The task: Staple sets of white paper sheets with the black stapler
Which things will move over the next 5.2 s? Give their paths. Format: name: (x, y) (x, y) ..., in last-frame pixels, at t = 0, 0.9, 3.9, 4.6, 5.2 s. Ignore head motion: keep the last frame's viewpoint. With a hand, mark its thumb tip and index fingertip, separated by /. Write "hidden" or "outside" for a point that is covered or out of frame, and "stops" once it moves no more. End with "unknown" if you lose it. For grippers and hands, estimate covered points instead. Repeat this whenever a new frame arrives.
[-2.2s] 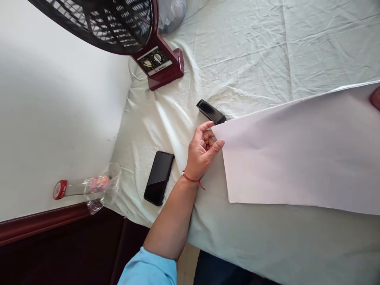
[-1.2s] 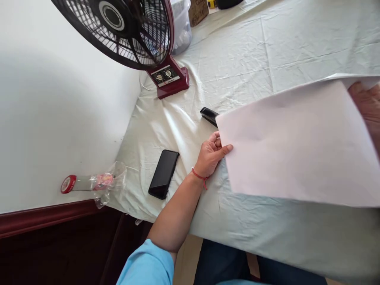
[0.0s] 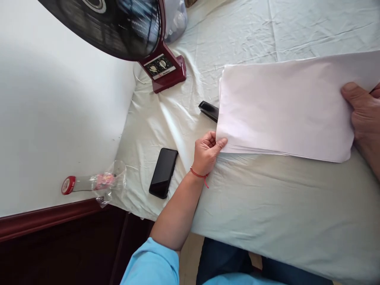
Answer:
stack of white paper sheets: (288, 107) (287, 105) (293, 98) (267, 135) (279, 152)
left hand: (230, 139)/(222, 141) (216, 129)/(212, 142) unknown
right hand: (333, 84)/(342, 74) (343, 81)/(346, 74) (316, 128)/(317, 111) (307, 113)/(299, 106) (309, 122)/(300, 120)

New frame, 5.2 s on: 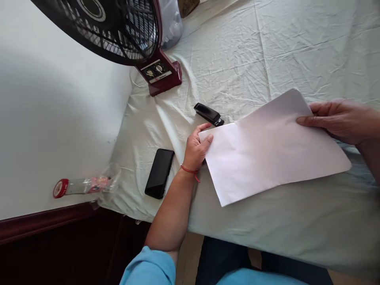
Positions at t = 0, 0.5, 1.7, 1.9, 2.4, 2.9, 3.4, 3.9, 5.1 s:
stack of white paper sheets: (270, 149) (271, 147) (268, 148) (270, 147) (273, 140) (275, 136) (276, 137) (276, 153) (276, 198)
black stapler: (208, 114) (208, 114) (208, 114) (208, 114) (208, 114) (208, 114) (209, 112) (211, 112) (217, 162)
left hand: (215, 133)/(211, 125) (211, 132)/(209, 128) (205, 129)/(205, 125) (205, 130)/(209, 126) (209, 132)/(212, 127) (209, 131)/(205, 112) (208, 136)/(219, 121) (215, 121)/(211, 109) unknown
right hand: (295, 120)/(288, 119) (299, 113)/(298, 116) (295, 115)/(295, 118) (295, 115)/(295, 117) (301, 109)/(301, 104) (303, 105)/(305, 100) (302, 106)/(304, 102) (299, 122)/(297, 122) (297, 161)/(298, 162)

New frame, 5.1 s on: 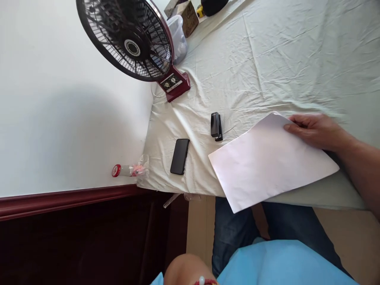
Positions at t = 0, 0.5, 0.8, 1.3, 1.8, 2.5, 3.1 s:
stack of white paper sheets: (270, 162) (268, 162) (266, 153) (267, 145) (263, 149) (261, 142) (261, 135)
right hand: (281, 127)/(287, 132) (281, 129)/(285, 132) (285, 122)/(287, 124) (289, 112)/(291, 112) (288, 120)/(289, 120) (286, 116)/(292, 121) (289, 112)/(293, 119)

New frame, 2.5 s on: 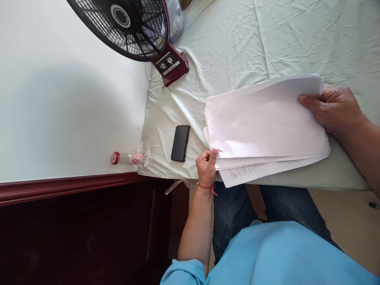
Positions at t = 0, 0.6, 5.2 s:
stack of white paper sheets: (265, 127) (266, 119) (248, 111)
left hand: (216, 149)/(213, 163) (212, 149)/(211, 160) (191, 124)/(197, 118)

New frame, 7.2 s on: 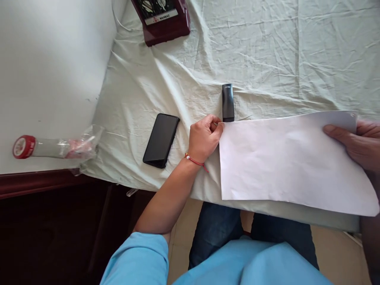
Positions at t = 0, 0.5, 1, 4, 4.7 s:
stack of white paper sheets: (292, 161) (293, 158) (287, 168) (274, 177) (283, 213)
black stapler: (228, 103) (228, 103) (228, 103) (235, 131) (277, 264)
left hand: (223, 124)/(222, 126) (216, 125)/(229, 112) (219, 123)/(220, 105) (235, 128)/(239, 109) (211, 204)/(201, 192)
right hand: (315, 132)/(322, 133) (319, 130)/(323, 129) (312, 135)/(315, 136) (323, 164)/(327, 168) (330, 205)/(330, 199)

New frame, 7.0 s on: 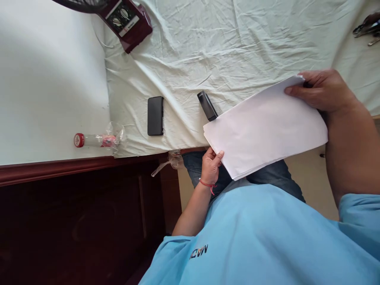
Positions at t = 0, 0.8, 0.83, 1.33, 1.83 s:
stack of white paper sheets: (266, 128) (261, 122) (261, 123) (259, 122) (262, 125)
left hand: (225, 150)/(222, 151) (225, 157)/(227, 159) (228, 159)/(228, 158) (226, 160)/(228, 162) (219, 151)/(222, 158)

